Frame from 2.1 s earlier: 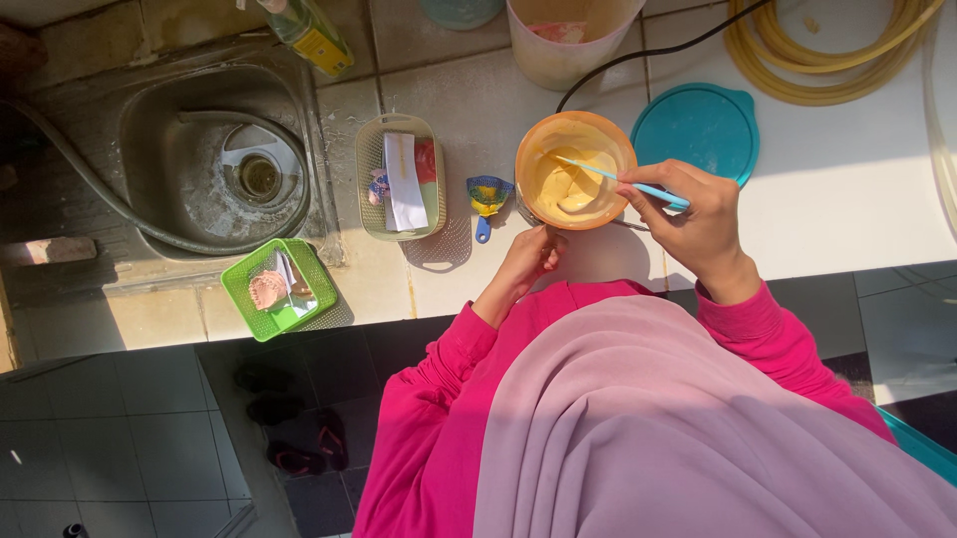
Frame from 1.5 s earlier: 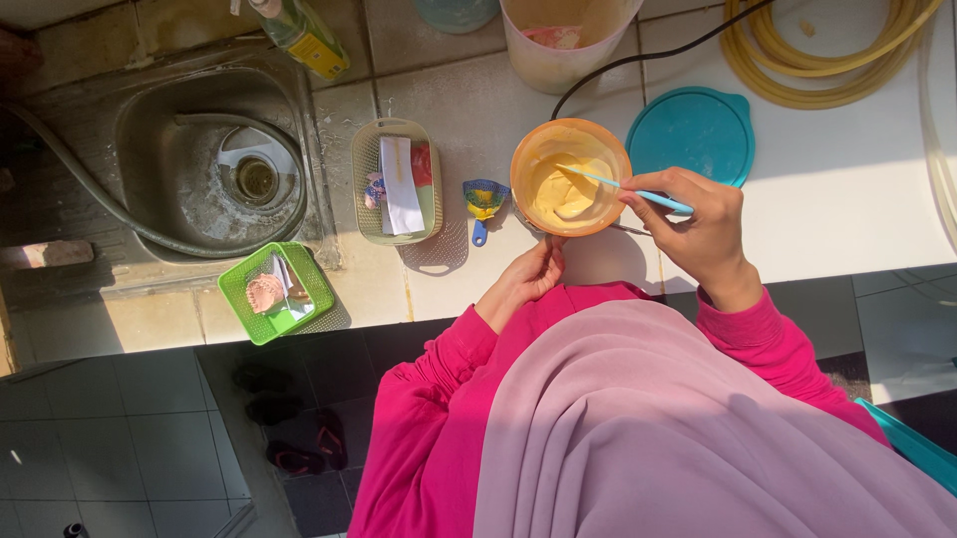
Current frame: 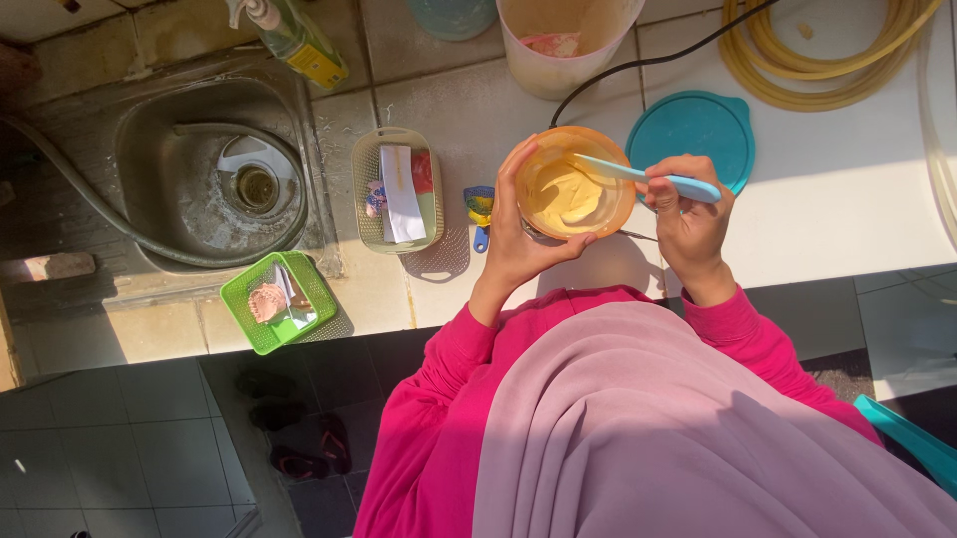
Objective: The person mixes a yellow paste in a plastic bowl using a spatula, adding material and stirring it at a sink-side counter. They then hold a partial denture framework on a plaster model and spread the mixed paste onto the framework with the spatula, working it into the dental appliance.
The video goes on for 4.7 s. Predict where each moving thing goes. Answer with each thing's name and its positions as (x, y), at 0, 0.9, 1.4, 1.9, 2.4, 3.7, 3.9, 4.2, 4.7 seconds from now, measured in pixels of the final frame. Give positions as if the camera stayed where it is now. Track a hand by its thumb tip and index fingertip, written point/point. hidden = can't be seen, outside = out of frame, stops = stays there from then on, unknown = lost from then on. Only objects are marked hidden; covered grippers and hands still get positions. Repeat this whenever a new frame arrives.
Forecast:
light blue spatula: (646, 176) (644, 201) (624, 190) (605, 203) (615, 217) (622, 179) (606, 184) (616, 177) (609, 171)
right hand: (655, 177)/(659, 172) (636, 203)/(651, 201) (613, 198)/(629, 187) (596, 216)/(605, 202) (597, 227)/(607, 216) (621, 189)/(613, 171) (619, 198)/(604, 182) (627, 187)/(612, 173) (625, 194)/(611, 171)

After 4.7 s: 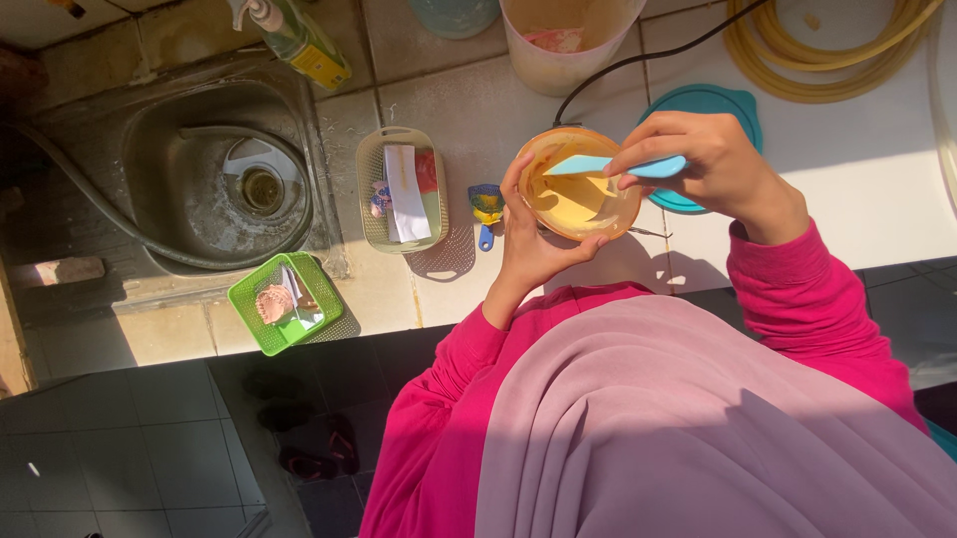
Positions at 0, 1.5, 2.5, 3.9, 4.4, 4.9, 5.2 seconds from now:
orange plastic mixing bowl: (579, 184) (557, 318) (544, 335) (550, 343) stops
light blue spatula: (615, 166) (597, 263) (574, 296) stops
blue and yellow dental impression tray: (486, 208) (486, 208) (486, 208) (498, 206) (529, 197) (552, 190) (554, 198)
left hand: (606, 239)/(530, 154) (572, 296)/(521, 228) (502, 247)/(512, 231) (496, 210)/(484, 206) (508, 203)/(512, 190) (533, 186)/(540, 175) (531, 193)/(537, 184)
right hand: (631, 189)/(617, 166) (594, 260)/(595, 249) (580, 213)/(571, 225) (570, 206)/(555, 207) (571, 205)/(560, 206) (565, 203)/(577, 215) (565, 205)/(569, 214)

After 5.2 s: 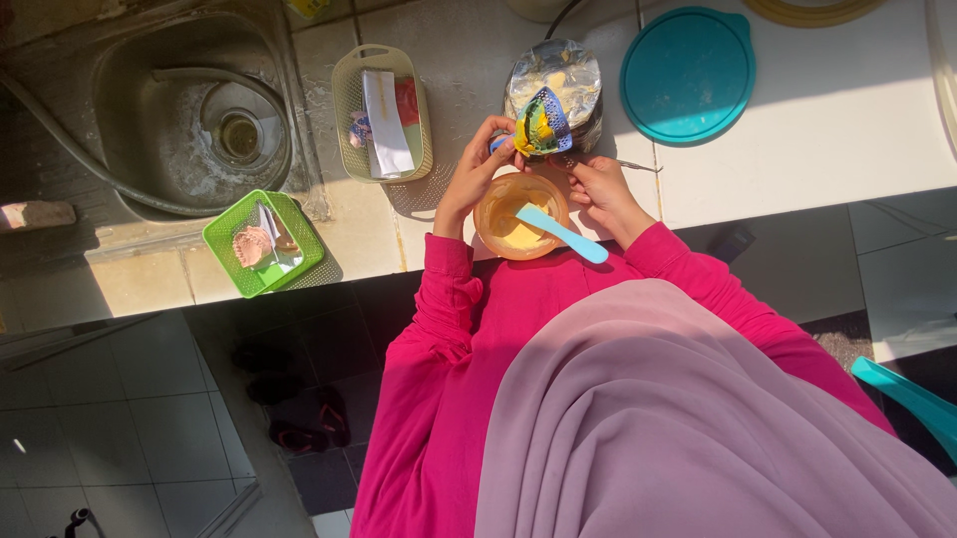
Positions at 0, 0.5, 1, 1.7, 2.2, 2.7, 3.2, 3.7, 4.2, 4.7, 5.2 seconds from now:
light blue spatula: (559, 232) (559, 232) (567, 205) (574, 185) (583, 204) (630, 167) (662, 124) (652, 120) (648, 120) (661, 117) (671, 115)
blue and yellow dental impression tray: (540, 126) (535, 113) (526, 102) (532, 106) (534, 108) (537, 112) (542, 120) stops
left hand: (518, 134)/(525, 125) (513, 126)/(516, 121) (506, 121)/(510, 114) (516, 128)/(518, 125) (519, 129)/(522, 124) (519, 130)/(524, 129) (526, 148)/(531, 139) (526, 156)/(525, 148) stops
right hand: (554, 154)/(558, 163) (591, 199)/(578, 184) (571, 214)/(558, 203) (573, 189)/(575, 179) (588, 202)/(586, 201) (656, 152)/(651, 152) (696, 109)/(694, 113) (684, 108)/(684, 113) (677, 110)/(679, 113) (700, 107)/(697, 112) (712, 104)/(711, 108)

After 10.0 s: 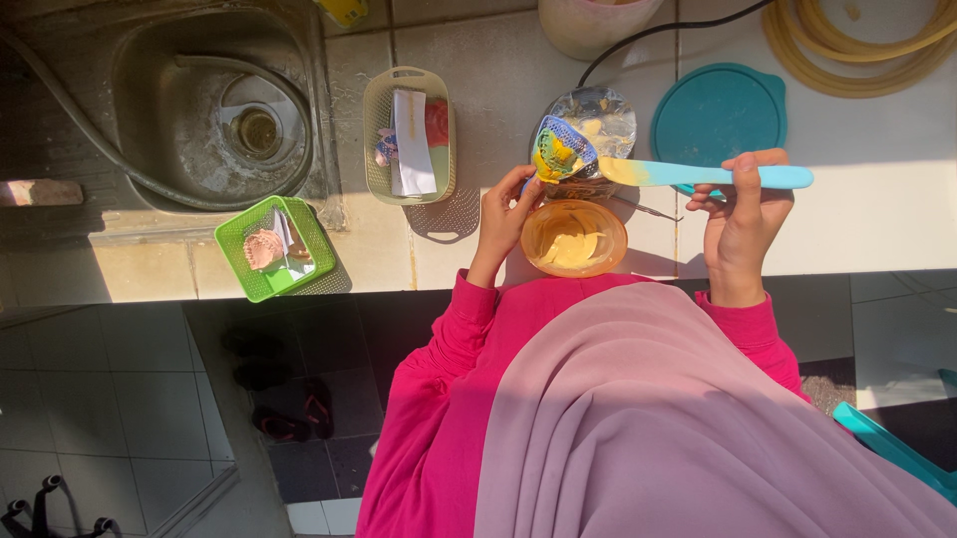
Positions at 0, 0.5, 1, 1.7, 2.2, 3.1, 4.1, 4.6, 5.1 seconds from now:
light blue spatula: (704, 175) (704, 174) (702, 175) (630, 214) (649, 206) (685, 193) (664, 212) (672, 223) (678, 224)
blue and yellow dental impression tray: (559, 151) (558, 150) (556, 151) (557, 152) (559, 151) (563, 155) (560, 179) stops
left hand: (540, 180)/(540, 168) (542, 178)/(547, 168) (538, 175)/(551, 170) (539, 173)/(547, 170) (544, 176)/(553, 170) (547, 186)/(549, 175) (542, 208)/(540, 197) stops
right hand: (749, 158)/(740, 168) (750, 157)/(740, 168) (748, 158)/(738, 169) (631, 209)/(632, 205) (668, 183)/(662, 193) (722, 174)/(720, 184) (696, 201)/(698, 207) (698, 209)/(701, 218) (696, 209)/(702, 218)

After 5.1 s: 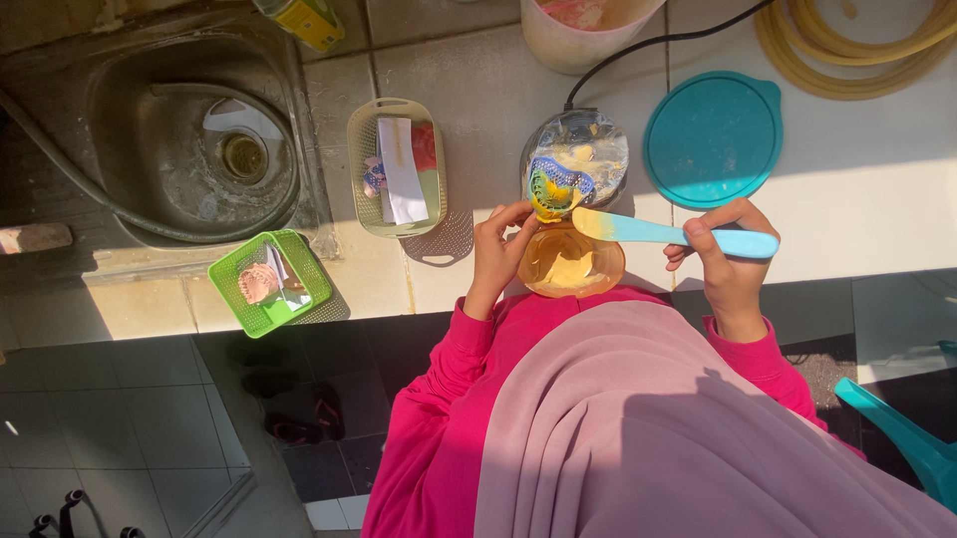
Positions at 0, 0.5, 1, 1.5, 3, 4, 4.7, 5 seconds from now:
light blue spatula: (674, 235) (693, 223) (695, 224) (692, 225) (689, 227) (675, 217) (670, 211) (649, 220)
left hand: (537, 216)/(535, 204) (537, 216)/(535, 203) (537, 215)/(535, 203) (536, 214)/(535, 204) (536, 215)/(534, 203) (537, 215)/(535, 203) (555, 219)/(554, 207) (559, 223)/(554, 209)
right hand: (692, 220)/(699, 228) (731, 208)/(731, 217) (730, 210)/(732, 218) (726, 211)/(728, 216) (719, 209)/(721, 223) (703, 220)/(686, 205) (702, 227)/(690, 209) (669, 241)/(661, 213)

